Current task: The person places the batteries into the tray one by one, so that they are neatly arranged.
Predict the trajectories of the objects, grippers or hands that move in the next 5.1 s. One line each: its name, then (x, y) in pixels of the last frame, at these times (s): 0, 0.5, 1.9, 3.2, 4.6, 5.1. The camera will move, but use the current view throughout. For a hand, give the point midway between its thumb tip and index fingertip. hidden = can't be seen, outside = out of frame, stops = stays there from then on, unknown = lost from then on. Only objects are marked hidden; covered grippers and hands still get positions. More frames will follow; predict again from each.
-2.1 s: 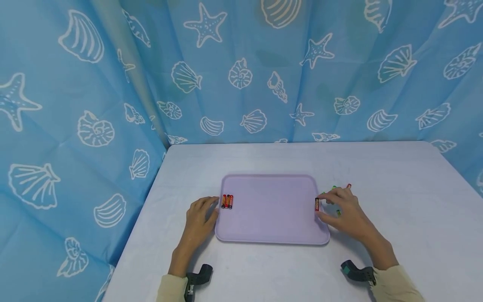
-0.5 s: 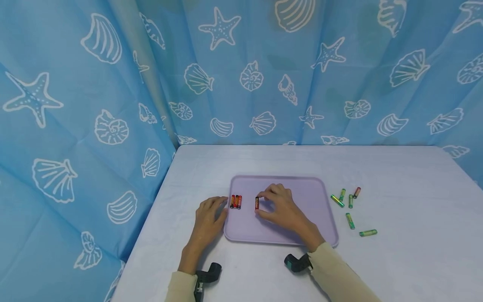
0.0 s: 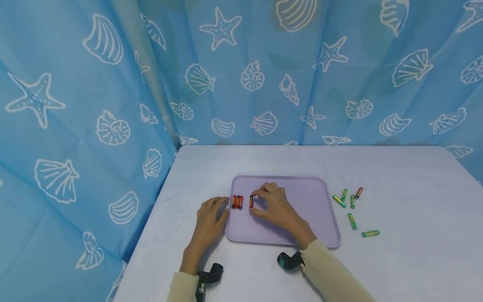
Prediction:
red and black battery: (358, 193) (358, 193) (358, 193) (358, 193) (352, 185) (334, 186)
right hand: (255, 201) (251, 201) (280, 197) (355, 187) (351, 185) (335, 187)

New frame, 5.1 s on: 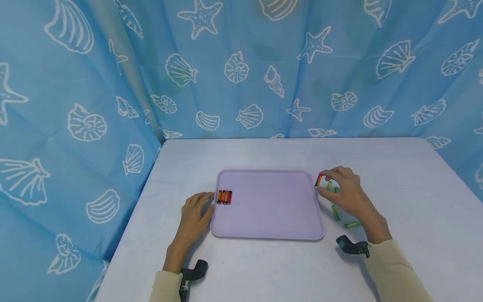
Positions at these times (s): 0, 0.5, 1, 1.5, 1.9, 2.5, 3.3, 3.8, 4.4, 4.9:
red and black battery: (318, 180) (304, 183) (289, 189) (279, 191) (270, 194) (257, 195) (243, 196) (239, 196) (235, 195) (235, 196)
right hand: (319, 181) (305, 184) (291, 190) (281, 193) (271, 195) (259, 197) (246, 197) (242, 197) stops

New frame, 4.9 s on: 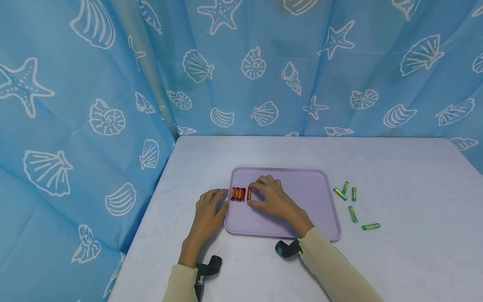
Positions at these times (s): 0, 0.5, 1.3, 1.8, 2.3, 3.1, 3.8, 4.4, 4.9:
green battery: (371, 226) (371, 226) (371, 226) (371, 226) (371, 226) (371, 226) (370, 221) (346, 212) (328, 207)
right hand: (252, 194) (251, 194) (276, 194) (309, 199) (347, 212) (373, 221) (370, 221) (346, 213) (327, 207)

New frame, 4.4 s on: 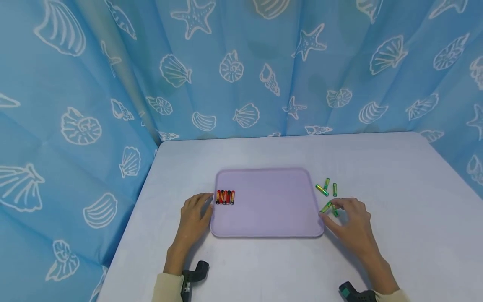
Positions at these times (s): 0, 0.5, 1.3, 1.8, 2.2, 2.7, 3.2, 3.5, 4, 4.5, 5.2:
green battery: (327, 207) (309, 204) (272, 194) (251, 196) (242, 195) (238, 195) stops
right hand: (327, 207) (309, 204) (274, 194) (253, 197) (245, 196) (242, 195) (241, 196) (242, 195) (262, 193) (294, 200) (323, 199)

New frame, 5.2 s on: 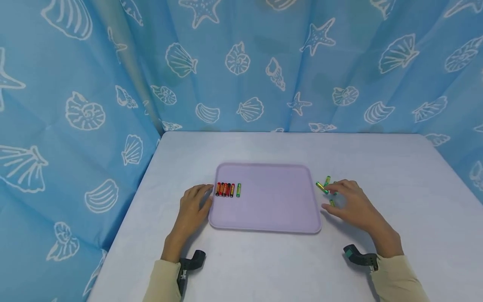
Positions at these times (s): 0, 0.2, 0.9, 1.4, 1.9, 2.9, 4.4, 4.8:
green battery: (332, 204) (332, 204) (330, 205) (319, 198) (297, 198) (256, 192) (244, 188) (245, 188)
right hand: (324, 197) (330, 200) (329, 205) (319, 199) (298, 199) (259, 193) (247, 189) (247, 189)

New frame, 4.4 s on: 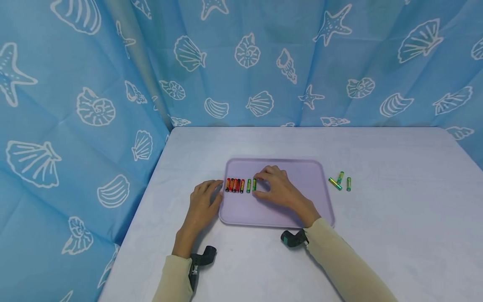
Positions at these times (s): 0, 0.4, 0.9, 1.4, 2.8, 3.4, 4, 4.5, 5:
green battery: (349, 184) (349, 184) (349, 184) (349, 184) (349, 184) (348, 184) (328, 184) (305, 184) (280, 185)
right hand: (257, 185) (257, 185) (267, 182) (300, 183) (348, 184) (348, 184) (329, 185) (306, 186) (283, 186)

